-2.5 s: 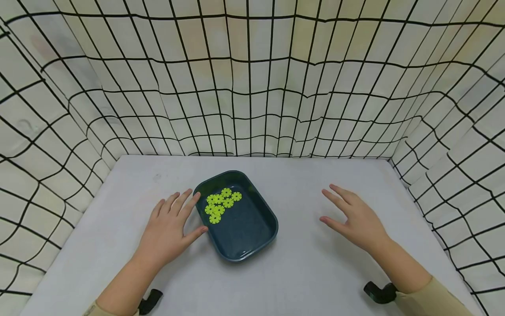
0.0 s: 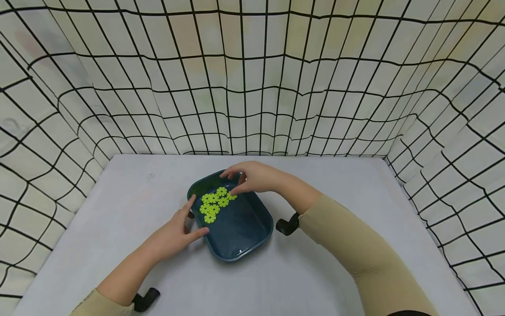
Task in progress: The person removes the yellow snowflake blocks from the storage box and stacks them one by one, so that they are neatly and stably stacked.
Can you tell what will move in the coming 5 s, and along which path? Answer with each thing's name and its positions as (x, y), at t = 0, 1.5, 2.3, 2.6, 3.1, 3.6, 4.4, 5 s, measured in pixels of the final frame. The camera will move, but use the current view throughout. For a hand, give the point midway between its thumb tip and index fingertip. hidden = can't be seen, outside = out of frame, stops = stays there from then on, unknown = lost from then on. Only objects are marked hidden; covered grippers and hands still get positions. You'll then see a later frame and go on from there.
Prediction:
yellow snowflake block: hidden hidden hidden hidden hidden (206, 211) (207, 203) (232, 187)
right hand: (216, 186) (203, 205) (200, 205) (198, 207) (196, 210) (197, 211) (199, 200) (220, 183)

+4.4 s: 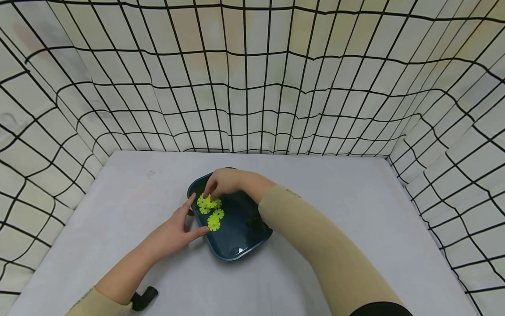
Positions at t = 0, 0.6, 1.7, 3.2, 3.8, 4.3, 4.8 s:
yellow snowflake block: (208, 202) (232, 186) (285, 198) (288, 200) stops
right hand: (199, 198) (221, 181) (274, 193) (278, 199) (279, 199) (276, 193) (265, 188)

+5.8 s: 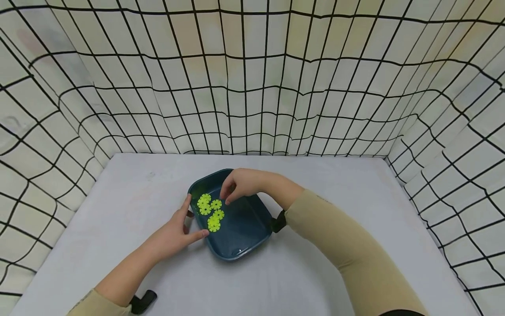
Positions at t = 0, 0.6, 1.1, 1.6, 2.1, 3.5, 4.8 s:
yellow snowflake block: (213, 221) (213, 221) (213, 221) (214, 220) (215, 220) (245, 190) (290, 198)
right hand: (215, 201) (208, 214) (203, 221) (206, 221) (206, 220) (234, 186) (280, 192)

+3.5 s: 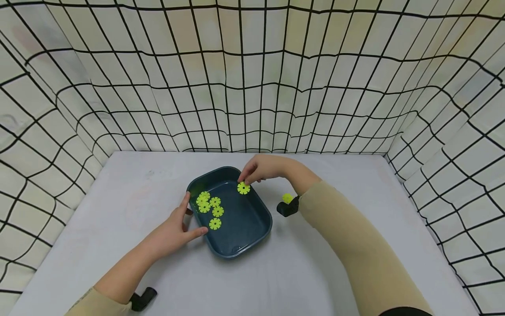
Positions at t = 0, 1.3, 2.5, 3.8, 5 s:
yellow snowflake block: (244, 188) (289, 196) stops
right hand: (232, 184) (279, 190) (278, 196) (277, 195) (249, 184)

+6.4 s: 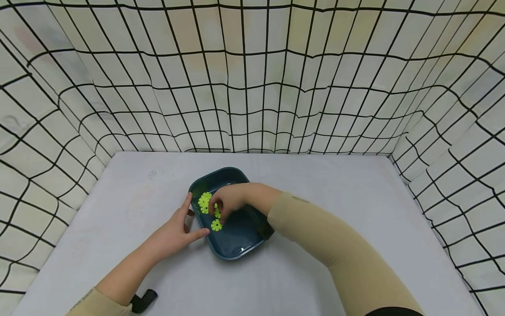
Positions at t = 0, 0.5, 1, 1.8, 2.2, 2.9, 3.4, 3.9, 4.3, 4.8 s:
yellow snowflake block: (217, 226) (216, 225) (216, 226) (220, 222) (224, 211) (241, 187) (265, 183) (286, 191) (289, 195) (290, 196)
right hand: (207, 219) (206, 224) (208, 224) (207, 220) (210, 210) (228, 184) (253, 180) (274, 187) (278, 190) (279, 191)

